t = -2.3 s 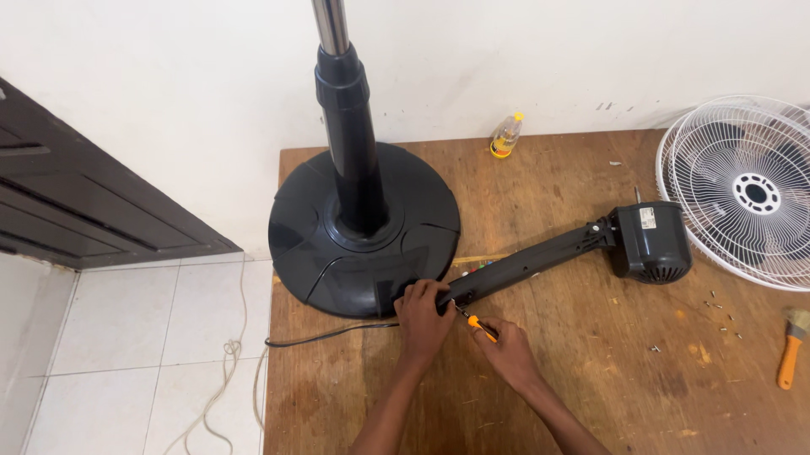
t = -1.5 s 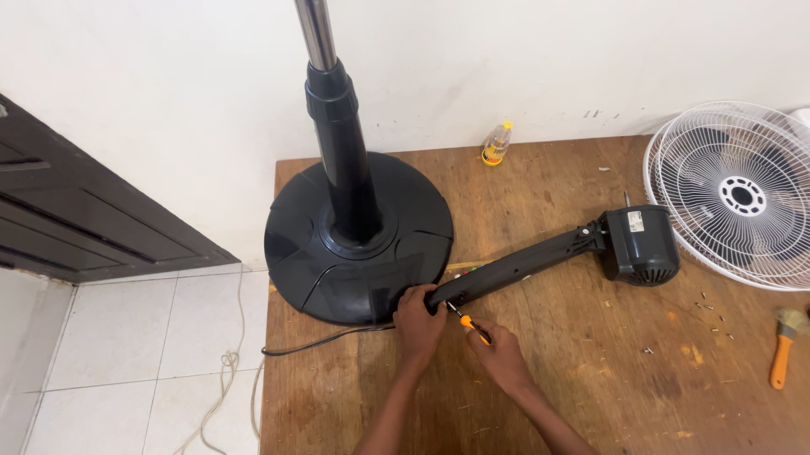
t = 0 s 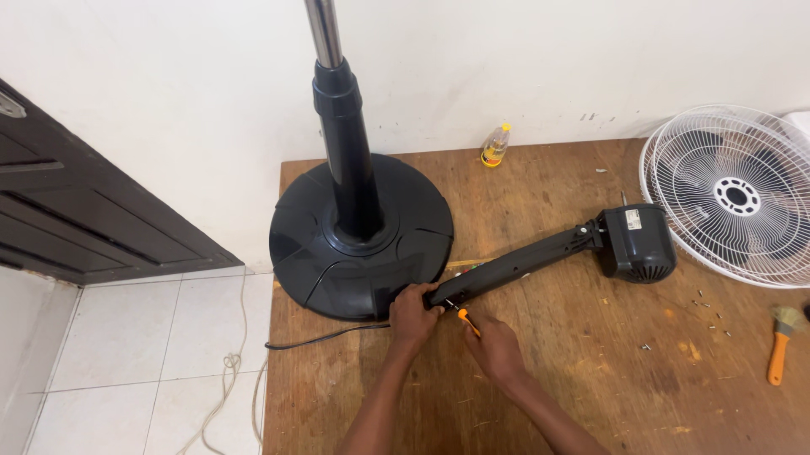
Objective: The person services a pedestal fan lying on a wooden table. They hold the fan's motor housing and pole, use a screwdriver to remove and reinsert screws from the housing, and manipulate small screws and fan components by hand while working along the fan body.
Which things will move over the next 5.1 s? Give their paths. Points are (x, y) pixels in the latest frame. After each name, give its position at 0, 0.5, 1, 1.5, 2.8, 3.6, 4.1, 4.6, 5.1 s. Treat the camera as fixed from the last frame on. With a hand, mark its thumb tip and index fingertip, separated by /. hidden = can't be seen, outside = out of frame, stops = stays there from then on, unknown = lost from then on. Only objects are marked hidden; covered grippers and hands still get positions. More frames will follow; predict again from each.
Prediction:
right hand: (468, 328)/(469, 315) (464, 320)/(465, 325) (465, 321)/(454, 329) (468, 321)/(470, 317) (463, 323)/(455, 329) (460, 318)/(463, 319) (464, 318)/(464, 322) (457, 317)/(445, 322) (459, 314)/(455, 323)

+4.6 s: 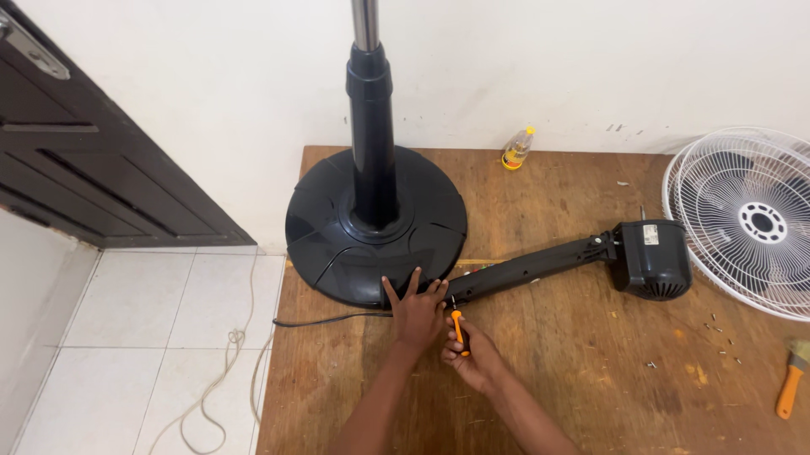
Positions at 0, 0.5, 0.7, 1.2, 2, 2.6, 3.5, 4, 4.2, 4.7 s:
orange-handled screwdriver: (457, 320) (460, 316) (460, 316) (461, 319) (458, 318) (459, 320) (460, 320) (458, 326) (457, 327) (468, 337)
right hand: (461, 317)/(449, 321) (464, 315)/(459, 323) (462, 320)/(463, 322) (466, 315)/(456, 320) (459, 317)/(462, 321) (460, 322)/(459, 325) (459, 326)/(463, 333) (457, 323)/(450, 330) (460, 322)/(447, 329) (469, 327)/(460, 340)

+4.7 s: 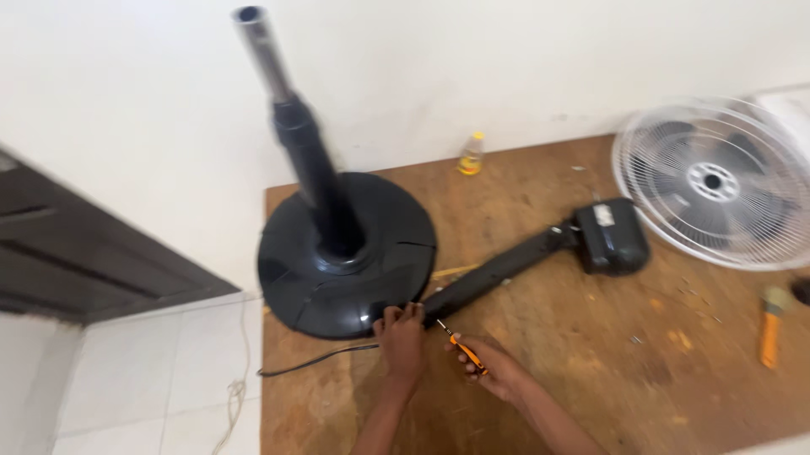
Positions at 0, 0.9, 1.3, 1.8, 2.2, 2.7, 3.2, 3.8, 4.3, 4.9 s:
black fan motor with long neck housing: (538, 249) (516, 256) (516, 256) (516, 256) (516, 256) (526, 252) (516, 253) stops
orange-handled screwdriver: (459, 344) (655, 370) (632, 366) (621, 333) (551, 312) (549, 325) (571, 311) (456, 305) (453, 304) (460, 289)
left hand: (419, 323)/(419, 299) (586, 370)/(592, 349) (572, 354)/(573, 342) (589, 344)/(591, 332) (521, 334)/(518, 313) (402, 328)/(406, 305) (418, 344)/(411, 325) (414, 357)/(409, 342) (420, 360)/(414, 340) (422, 361)/(417, 348)
right hand: (459, 334)/(453, 348) (631, 376)/(635, 379) (618, 375)/(612, 372) (601, 339)/(607, 345) (527, 324)/(541, 326) (525, 338)/(540, 340) (544, 318)/(558, 323) (434, 321)/(450, 319) (437, 322)/(452, 320) (456, 317)/(462, 291)

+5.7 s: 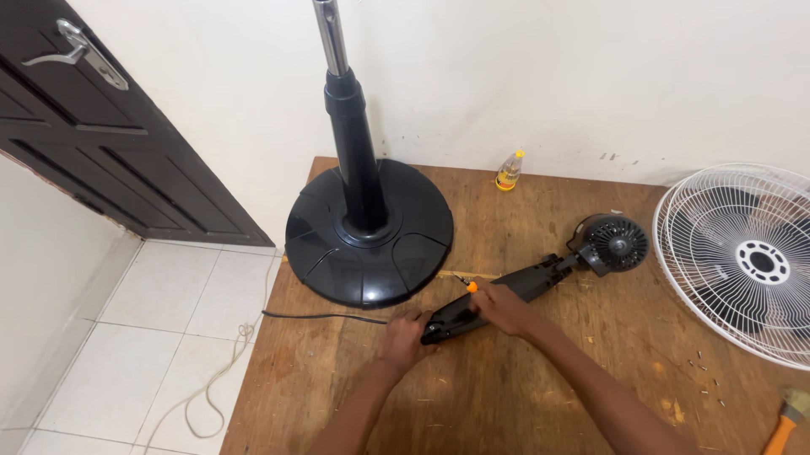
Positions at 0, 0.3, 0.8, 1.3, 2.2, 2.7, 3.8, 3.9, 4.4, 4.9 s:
orange-handled screwdriver: (472, 287) (469, 319) (455, 321) stops
right hand: (469, 297)/(472, 297) (476, 325)/(477, 313) (464, 326)/(458, 315) (458, 328)/(449, 317) (443, 315)/(463, 304) (448, 310)/(462, 306) (450, 319)/(452, 307) (447, 317)/(455, 311) (449, 318)/(466, 313) (444, 315)/(463, 310)

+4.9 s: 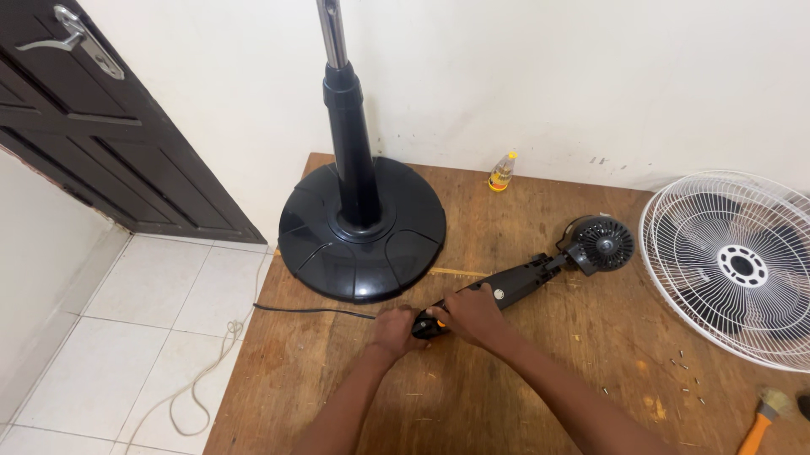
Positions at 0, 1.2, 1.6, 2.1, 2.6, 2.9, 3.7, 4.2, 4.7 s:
black fan motor with long neck housing: (523, 278) (525, 277) (528, 279) (535, 284) (540, 284) (541, 284) (543, 285) (541, 284) (533, 287)
orange-handled screwdriver: (442, 322) (438, 311) hidden hidden hidden hidden hidden hidden (497, 318)
left hand: (428, 348)/(417, 321) (432, 345)/(420, 320) (436, 348)/(424, 325) (447, 350)/(429, 325) (450, 353)/(433, 331) (452, 354)/(439, 330) (451, 353)/(438, 329) (452, 350)/(438, 329) (445, 355)/(432, 330)
right hand: (435, 314)/(454, 309) (435, 322)/(442, 314) (452, 329)/(456, 329) (463, 335)/(455, 324) (459, 332)/(468, 320) (463, 337)/(460, 330) (467, 332)/(472, 328) (467, 337)/(464, 327) (501, 323)/(501, 318)

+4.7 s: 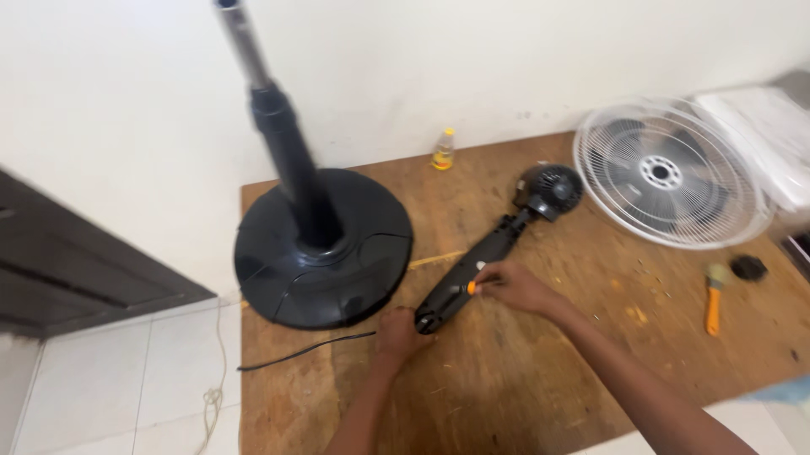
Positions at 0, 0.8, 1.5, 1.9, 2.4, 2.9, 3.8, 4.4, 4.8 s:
orange-handled screwdriver: (472, 288) (602, 321) (580, 288) (576, 297) (497, 304) (440, 318) (452, 326) (448, 315) (446, 314)
left hand: (436, 340)/(415, 321) (421, 347)/(401, 330) (434, 342)/(411, 311) (430, 342)/(410, 321) (426, 350)/(412, 316) (431, 344)/(415, 314) (434, 341)/(415, 312) stops
right hand: (477, 291)/(476, 286) (579, 311)/(597, 310) (560, 281)/(553, 277) (554, 297)/(562, 296) (485, 317)/(485, 316) (430, 330)/(433, 330) (458, 330)/(453, 319) (456, 318)/(450, 310) (454, 317)/(449, 311)

